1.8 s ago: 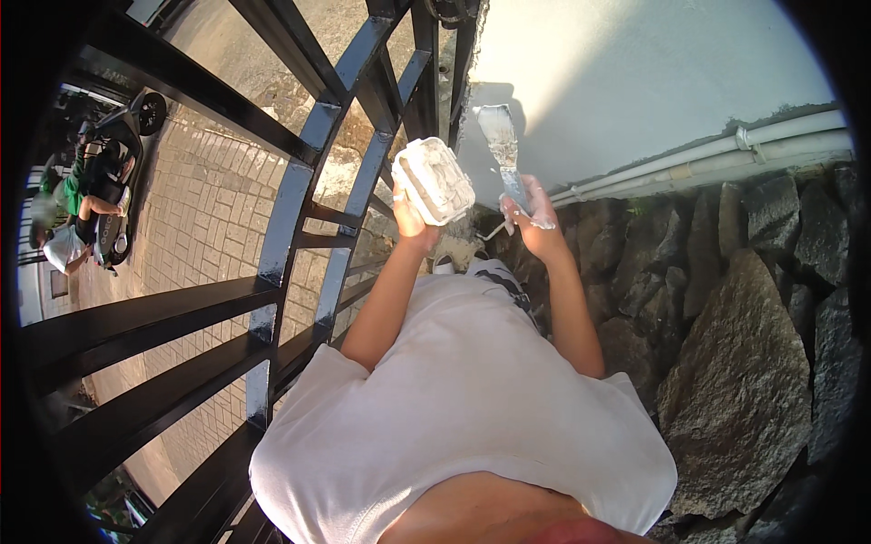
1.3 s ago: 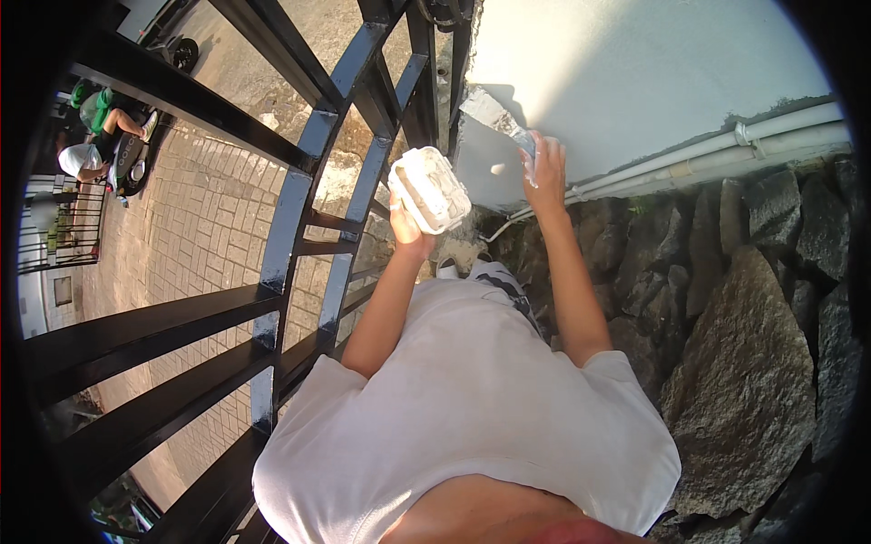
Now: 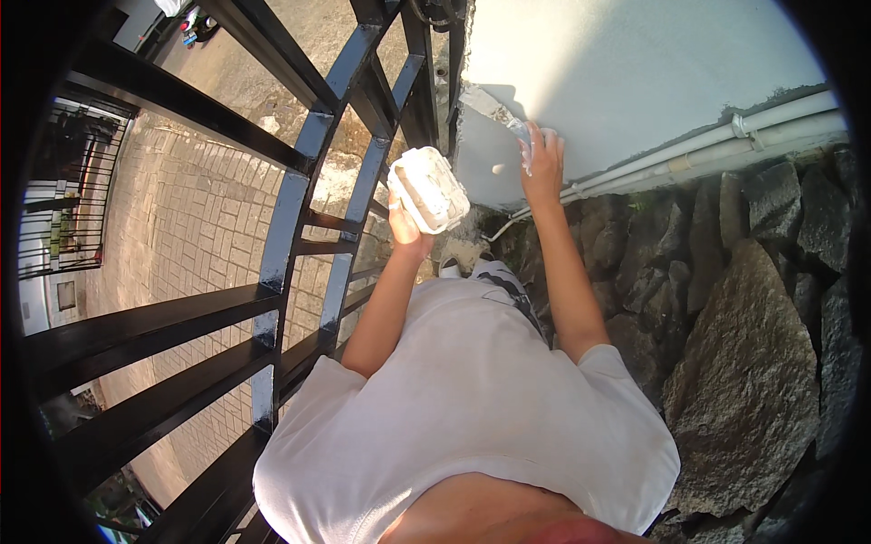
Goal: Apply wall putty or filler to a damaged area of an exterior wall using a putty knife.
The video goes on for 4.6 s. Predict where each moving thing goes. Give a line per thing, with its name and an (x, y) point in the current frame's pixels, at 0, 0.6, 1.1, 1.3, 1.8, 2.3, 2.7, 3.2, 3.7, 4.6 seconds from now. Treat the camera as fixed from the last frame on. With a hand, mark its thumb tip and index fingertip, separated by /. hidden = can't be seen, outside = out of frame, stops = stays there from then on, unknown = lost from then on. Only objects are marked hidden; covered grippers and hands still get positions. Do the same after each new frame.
white plastic tub of putty: (429, 190) (434, 189) (435, 189) (435, 189) (436, 189) (438, 193) (440, 189) (447, 173) (441, 169) (479, 136)
putty knife with blue-grey handle: (506, 118) (502, 123) (499, 126) (504, 120) (502, 123) (507, 129) (513, 129) (501, 89) (494, 135) (561, 210)
right hand: (526, 149)/(529, 125) (520, 153)/(522, 126) (519, 156)/(524, 130) (521, 149)/(526, 126) (521, 153)/(526, 132) (522, 158)/(528, 136) (525, 156)/(535, 137) (510, 124)/(528, 106) (518, 162)/(530, 158) (571, 245)/(563, 261)

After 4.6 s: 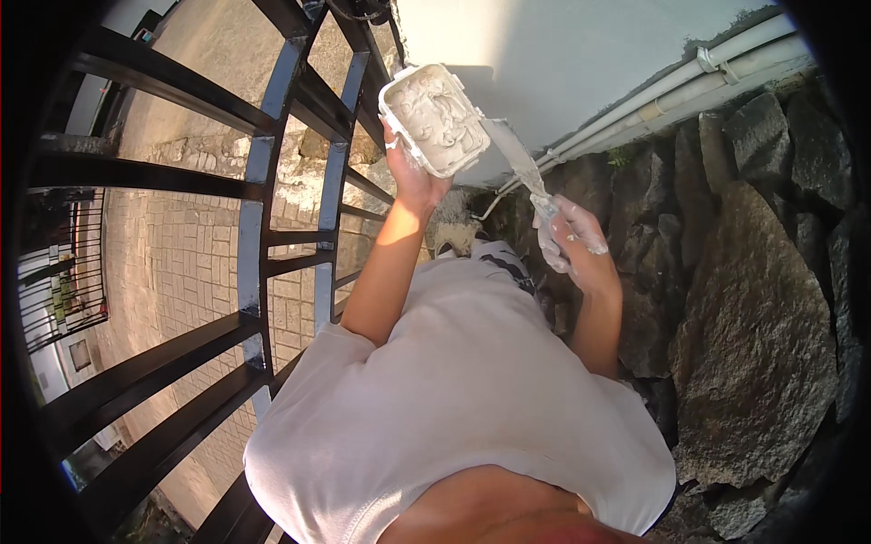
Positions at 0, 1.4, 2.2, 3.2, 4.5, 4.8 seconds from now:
white plastic tub of putty: (434, 120) (457, 146) (428, 157) (486, 142) (505, 244) (488, 273)
putty knife with blue-grey handle: (529, 180) (522, 202) (555, 168) (585, 141) (578, 313) (549, 337)
left hand: (380, 118)/(424, 89) (426, 144)/(443, 103) (388, 162)/(410, 135) (441, 122)/(488, 105) (470, 221)/(508, 215) (468, 247)/(500, 248)
right hand: (546, 215)/(541, 232) (542, 209)/(544, 202) (571, 200)/(564, 200) (578, 180)/(584, 148) (565, 343)/(560, 333) (540, 358)/(551, 342)

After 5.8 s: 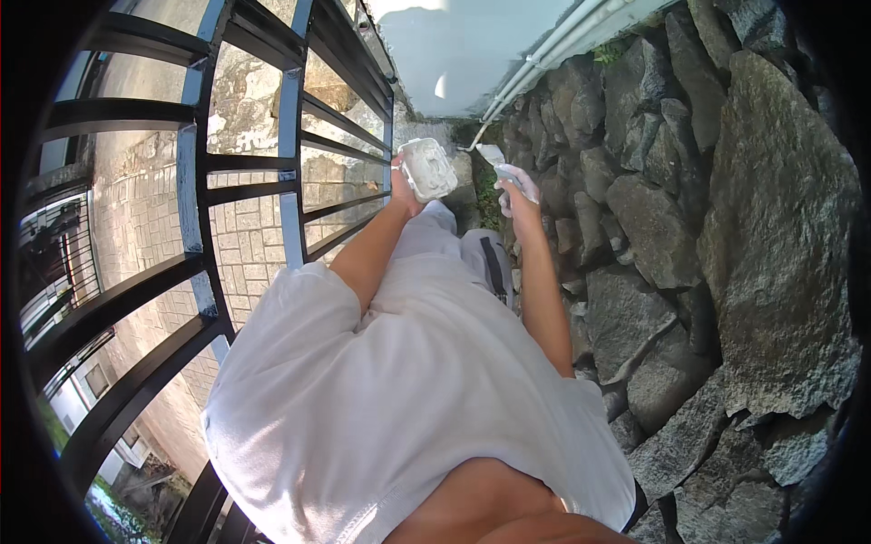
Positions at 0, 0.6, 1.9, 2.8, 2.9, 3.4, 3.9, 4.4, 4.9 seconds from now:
white plastic tub of putty: (427, 169) (400, 173) (435, 163) (427, 146) (425, 147) (433, 133) stops
putty knife with blue-grey handle: (504, 169) (520, 147) (494, 143) (485, 90) (486, 90) (477, 97) (474, 110) (464, 104) (465, 108)
left hand: (401, 152)/(430, 147) (371, 168)/(395, 149) (419, 157)/(434, 154) (413, 142)/(423, 132) (411, 141)/(421, 131) (417, 127)/(430, 117) stops
right hand: (501, 181)/(501, 166) (523, 166)/(518, 150) (504, 148)/(504, 144) (491, 86)/(497, 90) (492, 86)/(498, 90) (478, 95)/(488, 96) (474, 116)/(483, 116) (463, 109)/(470, 111) (462, 113)/(472, 115)

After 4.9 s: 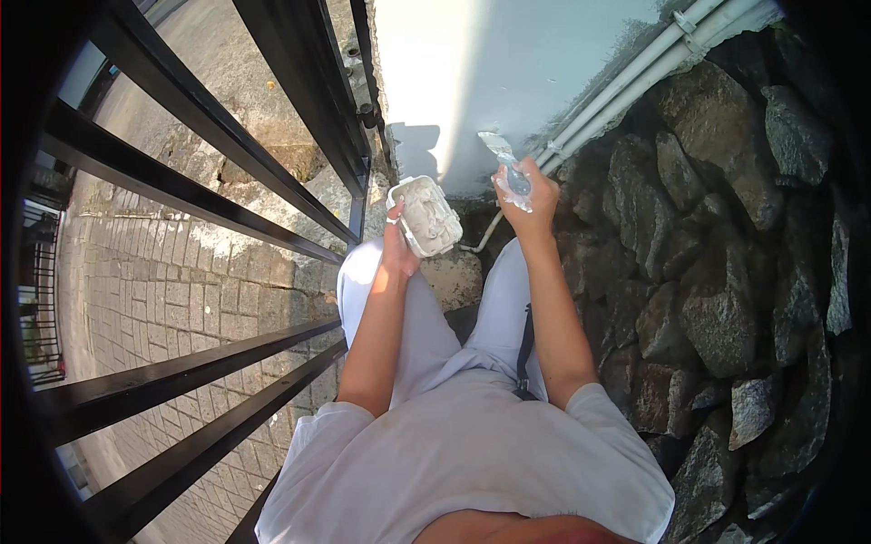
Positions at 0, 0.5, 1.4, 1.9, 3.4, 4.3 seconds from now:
putty knife with blue-grey handle: (506, 159) (515, 125) (528, 127) (512, 143) (519, 132) (516, 141)
left hand: (400, 202)/(425, 192) (398, 200)/(424, 192) (396, 199)/(421, 188) (397, 197)/(422, 187) (399, 197)/(424, 188) (417, 198)/(443, 192)
right hand: (499, 170)/(520, 173) (513, 120)/(539, 130) (530, 120)/(554, 128) (510, 137)/(539, 147) (518, 130)/(544, 135) (509, 141)/(531, 153)

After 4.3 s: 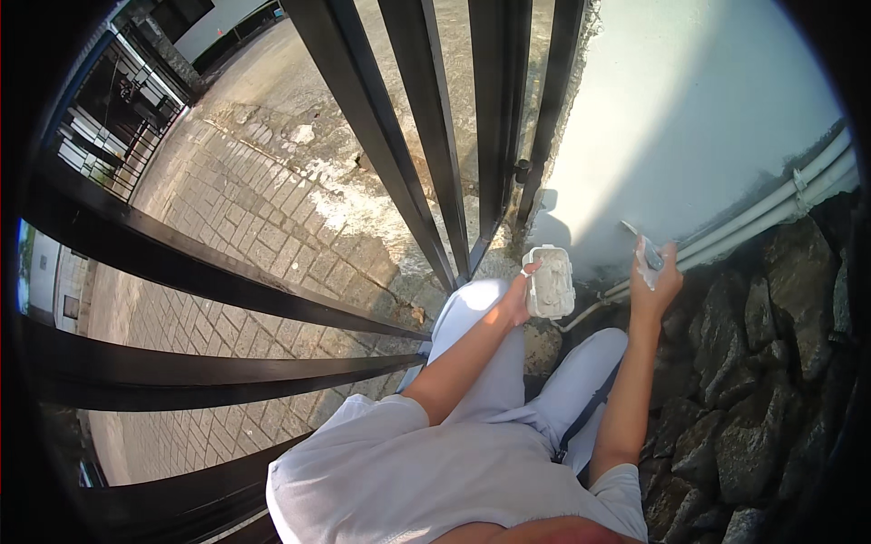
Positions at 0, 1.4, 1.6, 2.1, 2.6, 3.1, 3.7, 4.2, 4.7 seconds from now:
white plastic tub of putty: (548, 282) (522, 269) (518, 271) (532, 268) (535, 274) (542, 277) stops
putty knife with blue-grey handle: (642, 243) (563, 233) (579, 241) (579, 307) (570, 319) (555, 329) (571, 309) (542, 325) (545, 315)
left hand: (540, 260)/(562, 264) (499, 251)/(523, 241) (495, 251)/(520, 240) (518, 253)/(537, 248) (519, 259)/(541, 249) (524, 262)/(547, 252) stops
right hand: (637, 241)/(650, 257) (578, 229)/(571, 230) (591, 231)/(584, 231) (584, 322)/(597, 306) (572, 343)/(585, 325) (561, 347)/(569, 337) (570, 356)/(574, 320) (543, 356)/(549, 327) (547, 343)/(551, 315)

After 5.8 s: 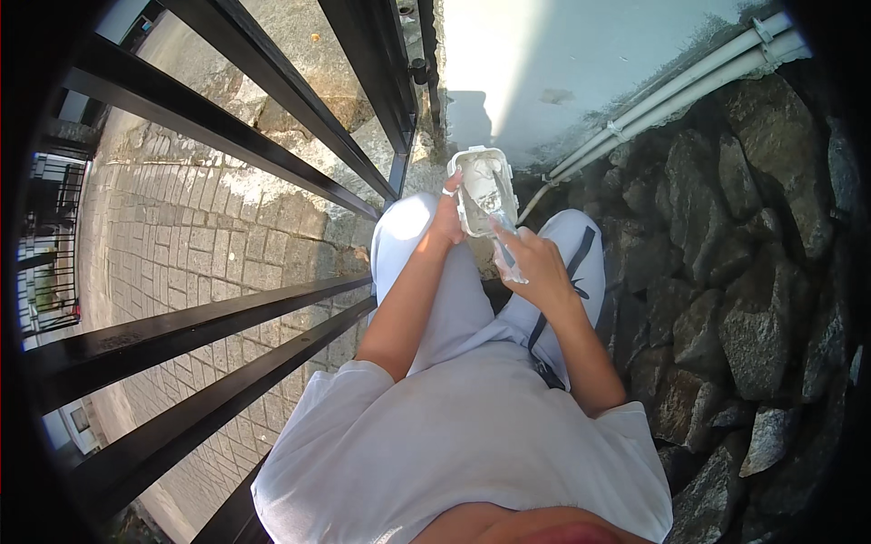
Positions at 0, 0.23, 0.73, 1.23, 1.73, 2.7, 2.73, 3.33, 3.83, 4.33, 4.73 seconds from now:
putty knife with blue-grey handle: (493, 212) (515, 214) (515, 225) (518, 211) (511, 189) (511, 218) (509, 219) (515, 195) (517, 187) (516, 188) (497, 212)
right hand: (505, 252)/(496, 217) (530, 257)/(520, 228) (526, 260)/(527, 226) (526, 246)/(527, 217) (523, 212)/(522, 189) (517, 238)/(517, 220) (517, 238)/(516, 221) (518, 217)/(529, 221) (531, 205)/(542, 205) (529, 204)/(538, 192) (508, 246)/(505, 213)

